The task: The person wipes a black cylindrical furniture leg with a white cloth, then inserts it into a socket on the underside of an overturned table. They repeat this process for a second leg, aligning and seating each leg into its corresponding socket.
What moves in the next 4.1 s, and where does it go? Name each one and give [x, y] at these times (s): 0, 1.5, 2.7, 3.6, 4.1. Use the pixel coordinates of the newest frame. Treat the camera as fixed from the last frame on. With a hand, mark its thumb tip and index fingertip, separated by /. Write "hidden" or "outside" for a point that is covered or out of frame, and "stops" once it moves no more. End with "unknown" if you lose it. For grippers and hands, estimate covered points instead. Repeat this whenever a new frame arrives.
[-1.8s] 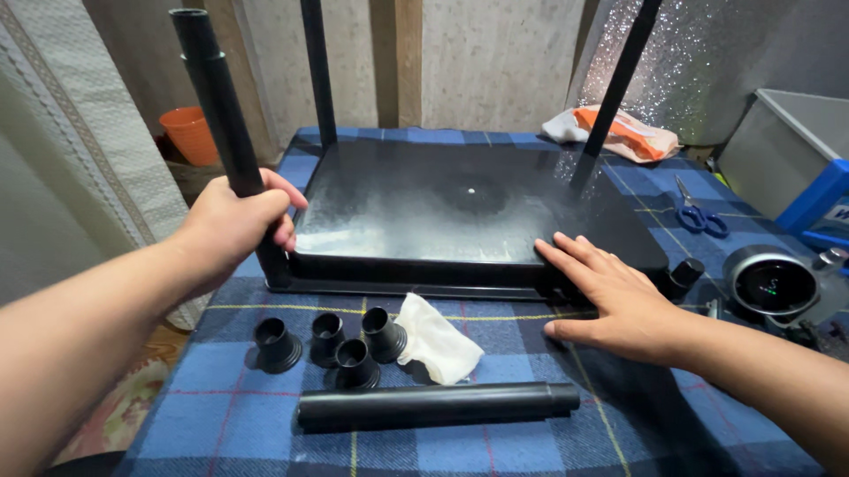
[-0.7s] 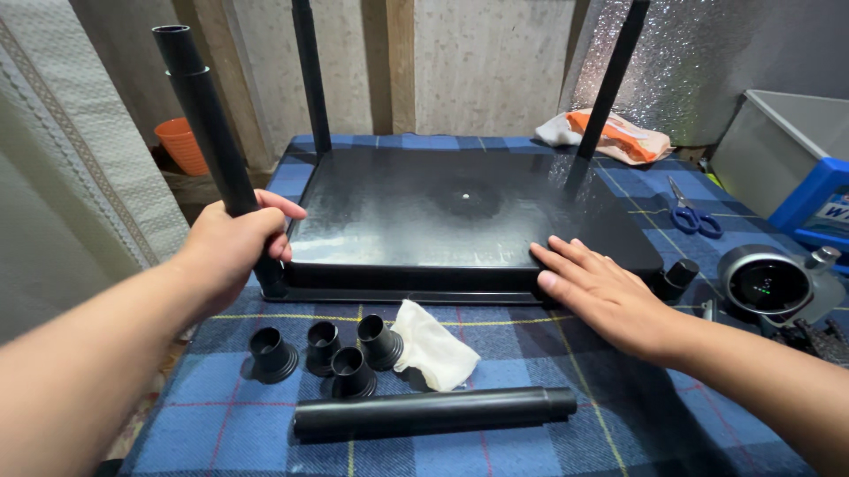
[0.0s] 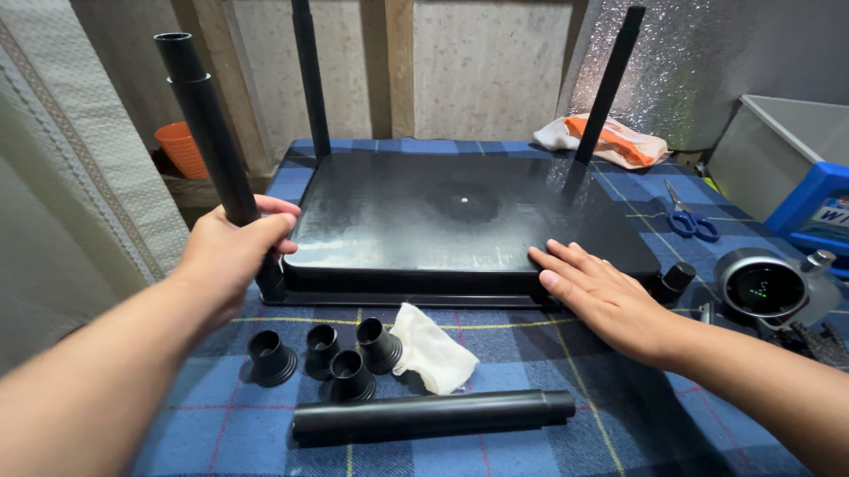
left hand: [290, 220]/[295, 215] [281, 224]/[285, 215] [267, 238]/[271, 220] [268, 264]/[275, 243] [276, 260]/[276, 243]
right hand: [555, 280]/[536, 252] [541, 305]/[534, 252] [546, 290]/[531, 246] [547, 288]/[531, 246] [551, 281]/[535, 248]

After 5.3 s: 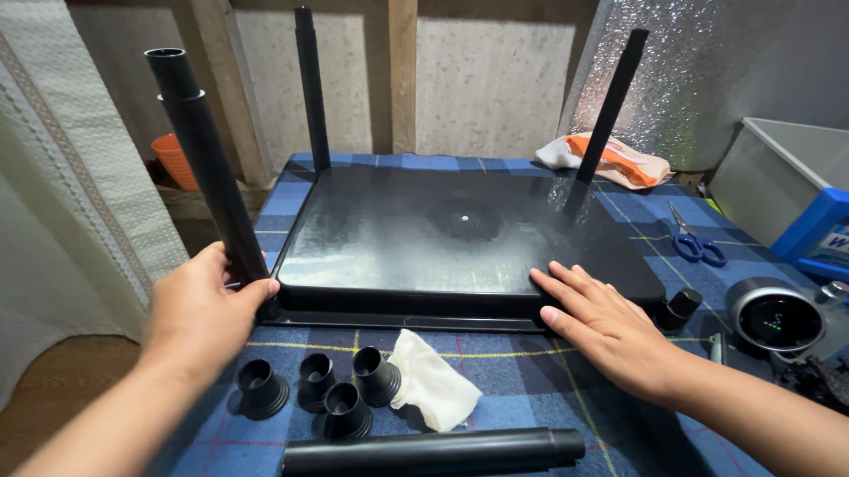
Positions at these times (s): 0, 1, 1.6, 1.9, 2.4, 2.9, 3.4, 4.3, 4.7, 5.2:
left hand: [274, 283]/[255, 263] [275, 226]/[282, 232] [277, 233]/[271, 236] [271, 269]/[255, 249] [261, 249]/[222, 234] [261, 293]/[263, 266] [267, 288]/[262, 264] [266, 289]/[244, 268] [259, 268]/[244, 276] [269, 263]/[244, 262]
right hand: [553, 315]/[535, 271] [548, 319]/[532, 273] [545, 326]/[532, 273] [545, 329]/[533, 273] [537, 334]/[524, 275] [537, 336]/[528, 277] [543, 327]/[528, 276] [545, 325]/[528, 277] [546, 318]/[530, 278] [547, 308]/[528, 273]

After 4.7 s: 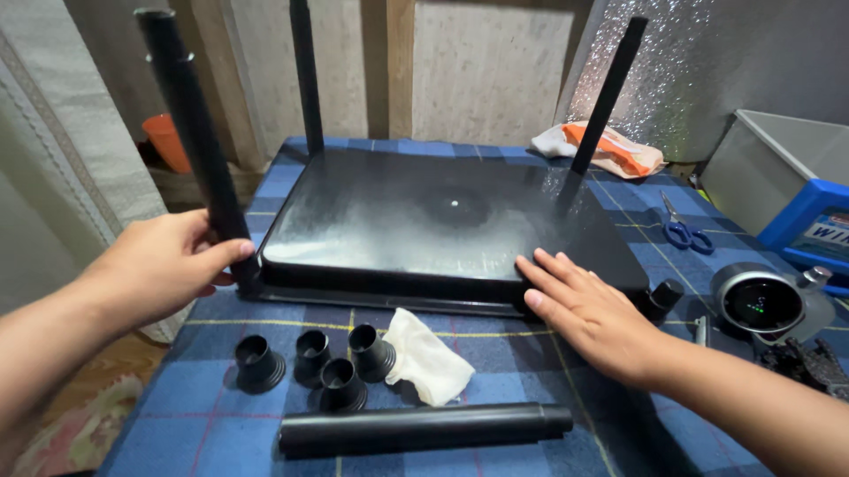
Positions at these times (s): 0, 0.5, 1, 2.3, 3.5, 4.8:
black cylindrical table leg: [203, 148] [215, 147] stops
left hand: [252, 244]/[236, 252] [263, 239]/[236, 238] [259, 231]/[262, 219] [264, 249]/[241, 232] [264, 256]/[261, 210] [255, 237]/[246, 228]
right hand: [539, 300]/[525, 262] [540, 291]/[523, 257] [537, 289]/[525, 254] [537, 293]/[523, 256] [531, 325]/[520, 252] [532, 343]/[518, 251]

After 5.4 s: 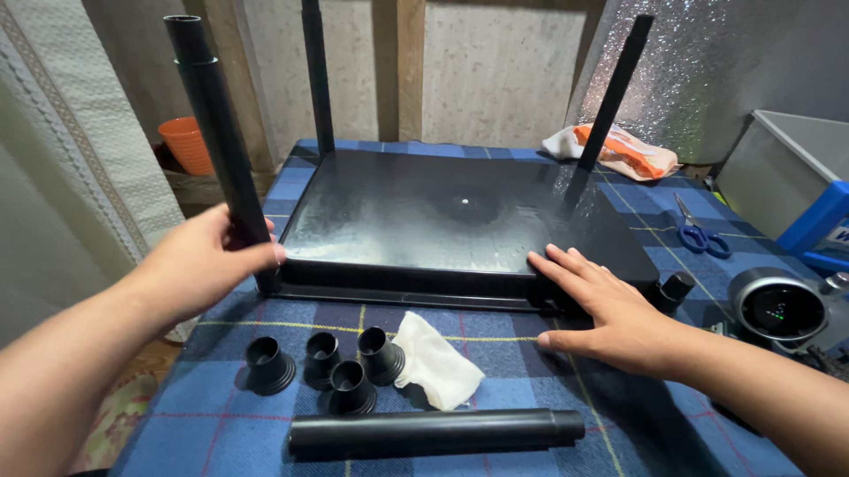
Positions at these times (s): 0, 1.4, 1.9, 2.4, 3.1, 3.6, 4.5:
left hand: [282, 252]/[272, 232] [292, 198]/[306, 201] [293, 212]/[297, 209] [283, 211]/[263, 216] [277, 258]/[281, 240] [288, 262]/[257, 237] [283, 290]/[271, 221]

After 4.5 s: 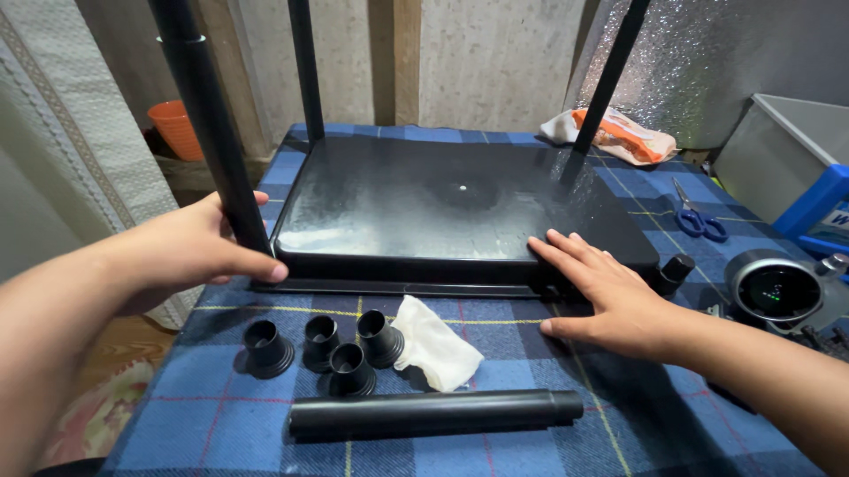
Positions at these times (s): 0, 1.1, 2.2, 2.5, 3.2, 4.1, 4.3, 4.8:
left hand: [278, 275]/[264, 206] [272, 251]/[264, 242] [291, 198]/[276, 224] [267, 196]/[271, 224] [281, 233]/[281, 231] [270, 242]/[274, 229] [281, 233]/[278, 210] [287, 176]/[298, 170]

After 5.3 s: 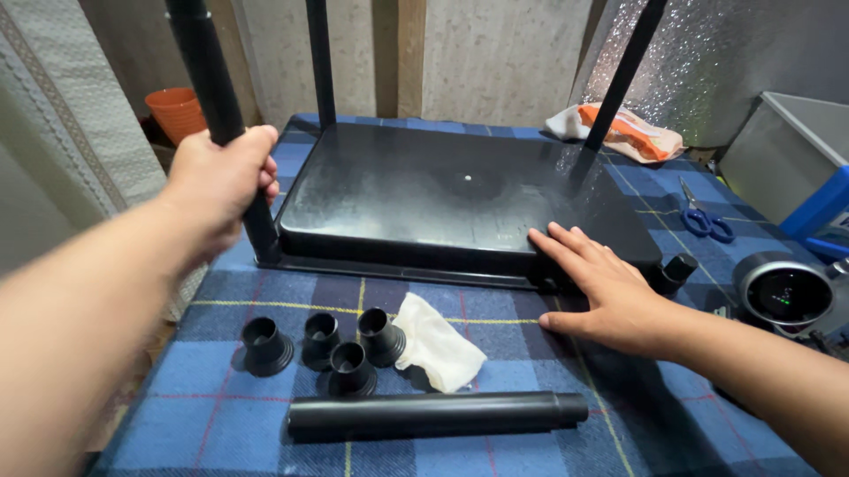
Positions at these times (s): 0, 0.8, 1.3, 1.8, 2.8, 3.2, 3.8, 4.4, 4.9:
left hand: [276, 131]/[269, 153] [275, 173]/[288, 163] [249, 161]/[237, 152] [274, 210]/[282, 195] [264, 238]/[271, 198] [272, 233]/[264, 227] [273, 237]/[263, 227] [273, 230]/[251, 217] [260, 220]/[264, 185]
right hand: [544, 323]/[530, 229] [544, 322]/[529, 227] [547, 323]/[531, 230] [548, 323]/[530, 230] [550, 324]/[534, 231] [550, 324]/[534, 234] [550, 326]/[534, 235] [551, 330]/[532, 236] [549, 295]/[538, 239]

